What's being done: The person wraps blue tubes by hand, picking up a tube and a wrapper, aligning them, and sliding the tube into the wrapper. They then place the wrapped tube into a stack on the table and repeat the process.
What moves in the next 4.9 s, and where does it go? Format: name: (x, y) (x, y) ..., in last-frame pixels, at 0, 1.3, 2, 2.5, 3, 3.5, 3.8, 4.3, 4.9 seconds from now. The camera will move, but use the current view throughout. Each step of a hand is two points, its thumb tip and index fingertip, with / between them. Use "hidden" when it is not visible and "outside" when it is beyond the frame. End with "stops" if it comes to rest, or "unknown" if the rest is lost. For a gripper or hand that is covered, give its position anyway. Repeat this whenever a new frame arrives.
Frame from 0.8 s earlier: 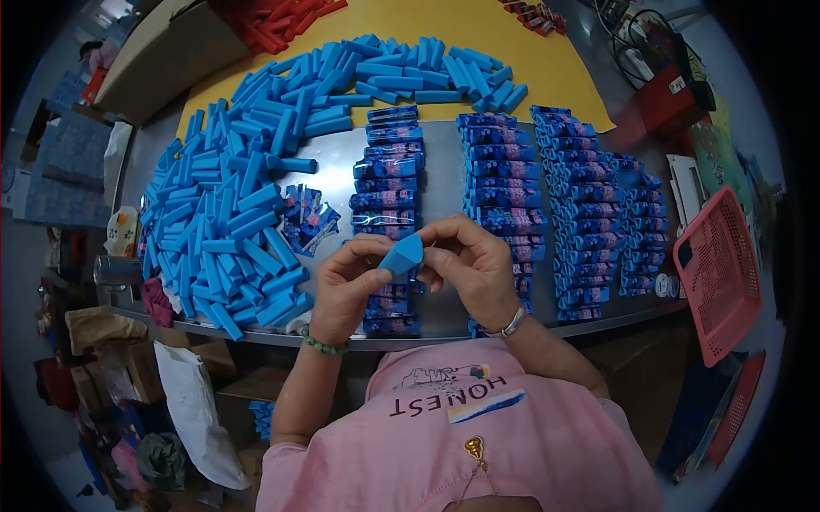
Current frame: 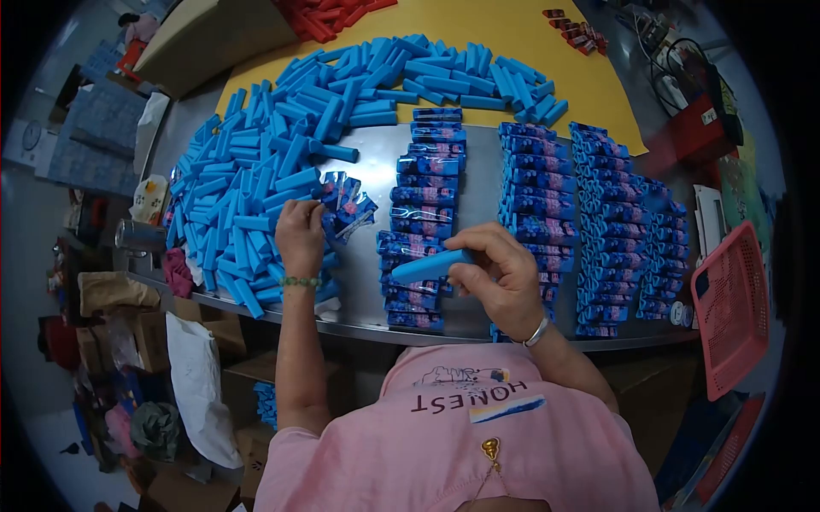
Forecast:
blue plastic tube: (430, 266) (464, 237) (449, 246) (441, 263) (431, 189) (427, 179) stops
blue and pink printed wrapper: hidden (400, 249) (424, 251) (439, 264) (431, 189) (427, 179) stops
blue plastic tube: (338, 152) (338, 152) (338, 152) (338, 152) (338, 152) (338, 152) (353, 161) (385, 182) (435, 271)
left hand: (322, 210)/(318, 207) (390, 251)/(394, 246) (419, 270)/(424, 239) (430, 280)/(434, 251) (412, 202)/(412, 184) (393, 164)/(391, 151) (334, 154)/(339, 147) (379, 203)/(389, 179) (333, 201)/(324, 195)
right hand: (458, 267)/(450, 247) (503, 226)/(493, 210) (479, 241)/(475, 221) (465, 250)/(449, 240) (498, 227)/(486, 217) (498, 225)/(485, 217) (488, 233)/(477, 224) (475, 244)/(468, 217) (450, 280)/(450, 258)

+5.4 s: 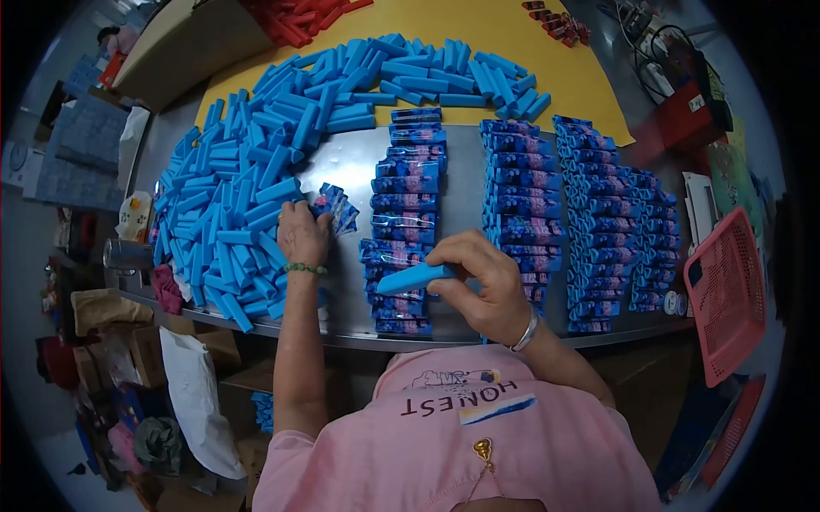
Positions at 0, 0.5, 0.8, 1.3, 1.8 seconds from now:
blue plastic tube: (416, 276) (424, 265) (429, 258) (451, 245) (455, 244)
blue and pink printed wrapper: hidden (320, 206) (326, 206) (376, 259) (387, 258)
left hand: (320, 215)/(307, 207) (320, 213)/(311, 206) (321, 221)/(321, 216) (373, 264)/(378, 260) (378, 268)/(383, 270)

